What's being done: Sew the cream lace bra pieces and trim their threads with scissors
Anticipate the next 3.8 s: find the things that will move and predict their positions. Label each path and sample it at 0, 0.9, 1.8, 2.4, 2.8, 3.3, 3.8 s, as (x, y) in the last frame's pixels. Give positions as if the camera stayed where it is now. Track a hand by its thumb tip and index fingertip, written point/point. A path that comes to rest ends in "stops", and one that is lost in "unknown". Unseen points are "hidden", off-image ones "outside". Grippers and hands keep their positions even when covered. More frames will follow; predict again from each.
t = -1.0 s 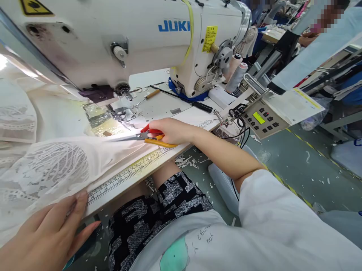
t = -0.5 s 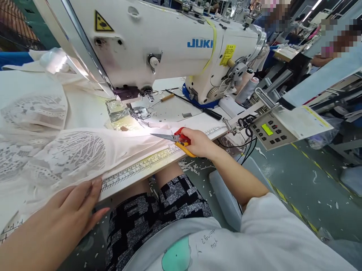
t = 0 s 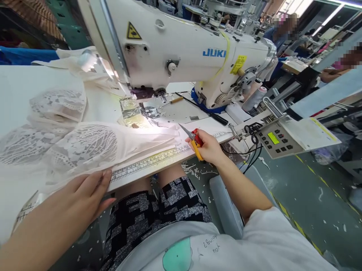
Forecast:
red and orange handled scissors: (193, 138) (121, 206) (121, 204) (120, 207) (121, 205) (125, 204) (122, 199)
cream lace bra: (79, 147) (70, 162) (71, 162) (72, 162) (76, 162) (78, 160) (59, 161)
left hand: (110, 192)/(113, 172) (112, 200)/(113, 179) (52, 193)/(67, 191) (52, 194)/(67, 186) (55, 196)/(72, 184) (55, 193)/(72, 182) (49, 199)/(58, 205)
right hand: (192, 146)/(192, 143) (118, 195)/(125, 189) (125, 194)/(127, 194) (123, 198)/(126, 196) (126, 190)/(128, 196) (128, 193)/(129, 192) (128, 187)/(132, 189)

